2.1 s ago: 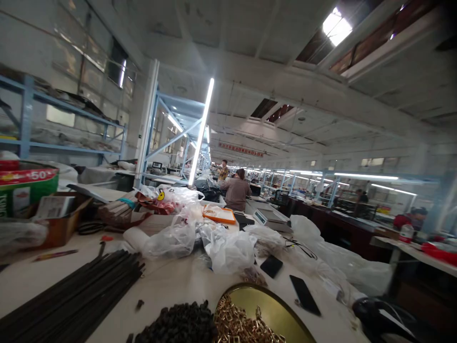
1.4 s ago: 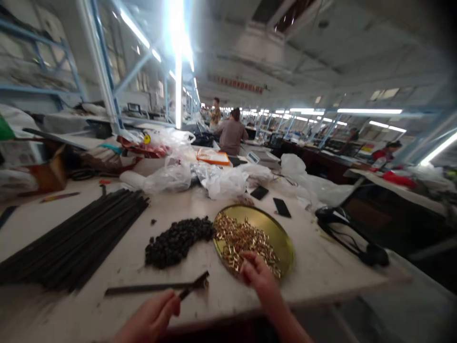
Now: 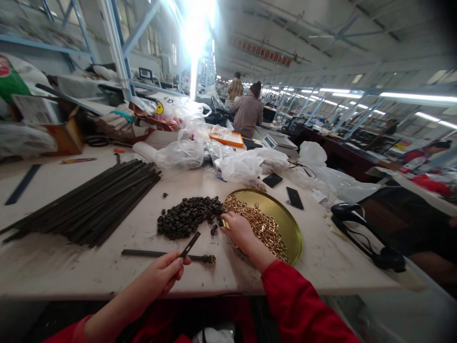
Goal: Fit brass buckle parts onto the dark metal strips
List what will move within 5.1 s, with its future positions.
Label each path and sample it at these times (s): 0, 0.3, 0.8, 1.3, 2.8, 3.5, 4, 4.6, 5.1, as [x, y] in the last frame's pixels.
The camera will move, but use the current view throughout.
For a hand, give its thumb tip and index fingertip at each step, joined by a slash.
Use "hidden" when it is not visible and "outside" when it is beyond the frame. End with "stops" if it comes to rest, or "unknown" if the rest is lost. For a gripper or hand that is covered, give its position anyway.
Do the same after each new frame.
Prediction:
dark strip: [186, 252] [198, 254] [198, 244] [188, 257] [192, 260] [191, 257] [190, 257] [191, 254] [191, 261]
brass buckle: [226, 224] [224, 226] [222, 230] [201, 263] [204, 258] [201, 264] [200, 269] [200, 268] [211, 247]
left hand: [191, 258]/[189, 266] [199, 260]/[199, 269] [202, 251]/[201, 260] [201, 259]/[198, 271] [202, 263]/[199, 267] [201, 265]/[195, 271] [202, 262]/[198, 270] [203, 259]/[195, 269] [187, 266]/[185, 278]
right hand: [227, 223]/[227, 218] [244, 223]/[245, 223] [227, 231]/[226, 232] [201, 260]/[204, 251] [205, 260]/[203, 253] [199, 270]/[197, 263] [199, 270]/[193, 260] [199, 266]/[199, 262] [213, 251]/[215, 243]

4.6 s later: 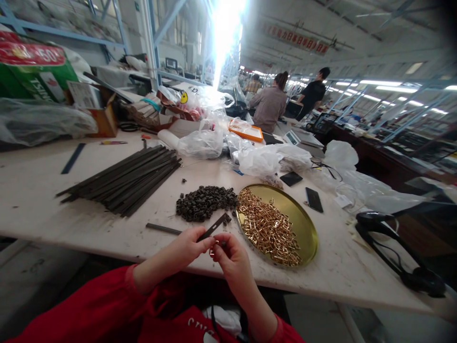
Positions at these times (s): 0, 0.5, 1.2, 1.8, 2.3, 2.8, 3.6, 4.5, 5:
dark strip: [207, 233] [208, 238] [206, 249] [207, 248] [205, 258] [208, 255] [208, 254] [205, 236] [213, 231]
brass buckle: [214, 247] [227, 229] [210, 250] [211, 249] [211, 257] [213, 252] [213, 254] [212, 235] [218, 231]
left hand: [219, 239]/[210, 247] [204, 242]/[201, 253] [213, 252]/[209, 257] [212, 249]/[205, 258] [211, 257]/[209, 267] [213, 256]/[214, 263] [210, 257]/[205, 268] [211, 236]/[209, 242] [220, 230]/[218, 238]
right hand: [214, 245]/[213, 242] [229, 233]/[230, 227] [212, 245]/[211, 245] [217, 253]/[212, 245] [212, 262]/[214, 262] [215, 256]/[218, 253] [217, 252]/[217, 249] [226, 222]/[221, 222] [224, 229]/[224, 224]

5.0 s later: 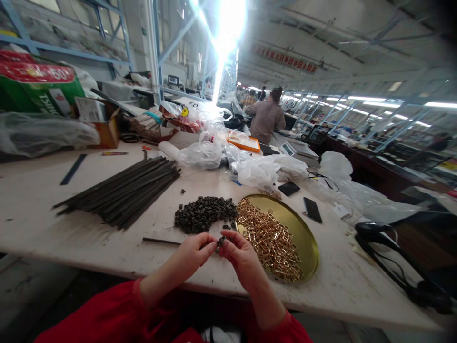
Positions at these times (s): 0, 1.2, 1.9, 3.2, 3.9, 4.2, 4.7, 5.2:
dark strip: [213, 244] [208, 251] [209, 260] [211, 284] [211, 271] [215, 278] [211, 284] [188, 247]
brass buckle: [218, 245] [211, 247] hidden [225, 281] [218, 273] [214, 277] [213, 284] [223, 256]
small dark keeper loop: [221, 240] [212, 250] hidden [210, 286] [209, 275] [207, 278] [208, 284] [217, 255]
left hand: [220, 243]/[218, 252] [211, 253]/[216, 240] [211, 259]/[209, 243] [212, 288]/[211, 291] [210, 279]/[203, 292] [207, 282]/[198, 294] [205, 289]/[198, 304] [198, 250]/[195, 257]
right hand: [224, 242]/[224, 237] [216, 251]/[215, 249] [213, 261]/[209, 252] [215, 279]/[216, 287] [214, 280]/[214, 262] [225, 270]/[215, 268] [218, 282]/[214, 286] [220, 261]/[219, 246]

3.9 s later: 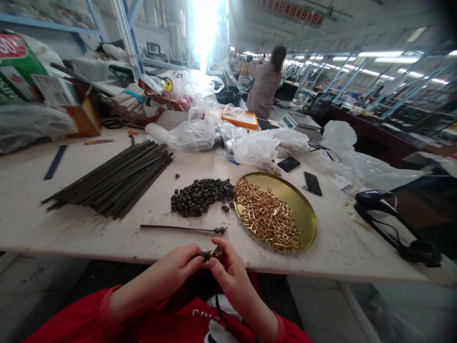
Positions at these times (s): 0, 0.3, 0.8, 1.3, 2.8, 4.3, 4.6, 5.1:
dark strip: [201, 255] [200, 258] [201, 263] [184, 234] [170, 233] stops
brass buckle: [216, 252] [212, 256] [211, 263] [221, 235] [225, 232] stops
small dark keeper loop: [206, 255] [203, 258] [206, 263] [216, 235] [219, 233] stops
dark strip: hidden hidden hidden hidden [191, 228] [204, 234] [204, 239] [209, 234]
small dark keeper loop: hidden hidden hidden hidden hidden [224, 228] [214, 234] [213, 233]
left hand: [207, 259]/[201, 271] [204, 262]/[197, 274] [202, 269]/[197, 282] [195, 232]/[193, 239] [191, 230]/[193, 237] [205, 235]/[207, 242] [205, 242]/[202, 255] [207, 234]/[208, 241]
right hand: [211, 260]/[210, 243] [221, 250]/[211, 248] [214, 262]/[212, 265] [219, 241]/[217, 226] [229, 207]/[227, 215] [230, 222]/[225, 222] [215, 233]/[218, 230] [217, 233]/[219, 222]

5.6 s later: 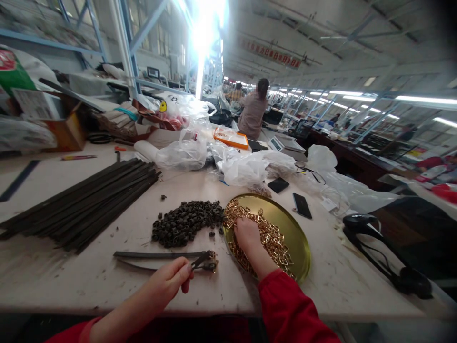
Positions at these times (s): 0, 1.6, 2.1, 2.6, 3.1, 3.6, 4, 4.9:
dark strip: [195, 264] [195, 280] [192, 273] [188, 264] [188, 276] [184, 296] [184, 291] [179, 298]
brass buckle: hidden hidden hidden hidden [201, 273] [186, 295] [189, 292] [184, 300]
left hand: [194, 265]/[188, 286] [196, 292]/[193, 290] unknown
right hand: [237, 226]/[234, 226] [190, 291]/[191, 298] unknown

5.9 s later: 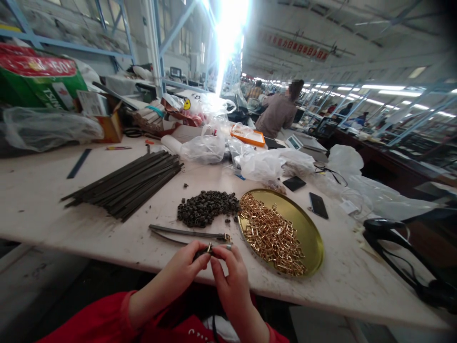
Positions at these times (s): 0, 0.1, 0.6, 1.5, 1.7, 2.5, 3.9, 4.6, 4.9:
dark strip: [204, 252] [203, 253] [202, 263] [201, 258] [200, 259] [201, 264] [205, 267] stops
brass buckle: [210, 249] [210, 249] [210, 259] [210, 257] [209, 258] [210, 263] [211, 267] stops
left hand: [211, 255]/[213, 255] [211, 255]/[213, 256] [205, 264]/[205, 269] [208, 258]/[202, 263] [207, 258]/[201, 261] [208, 266]/[210, 266] [207, 269]/[206, 276] [208, 268]/[212, 270] [209, 270]/[215, 267]
right hand: [214, 259]/[211, 252] [214, 263]/[209, 252] [220, 265]/[210, 255] [218, 264]/[215, 253] [217, 265]/[215, 254] [216, 265]/[217, 255] [214, 264]/[215, 263] [216, 266]/[214, 269] [214, 273]/[211, 273]

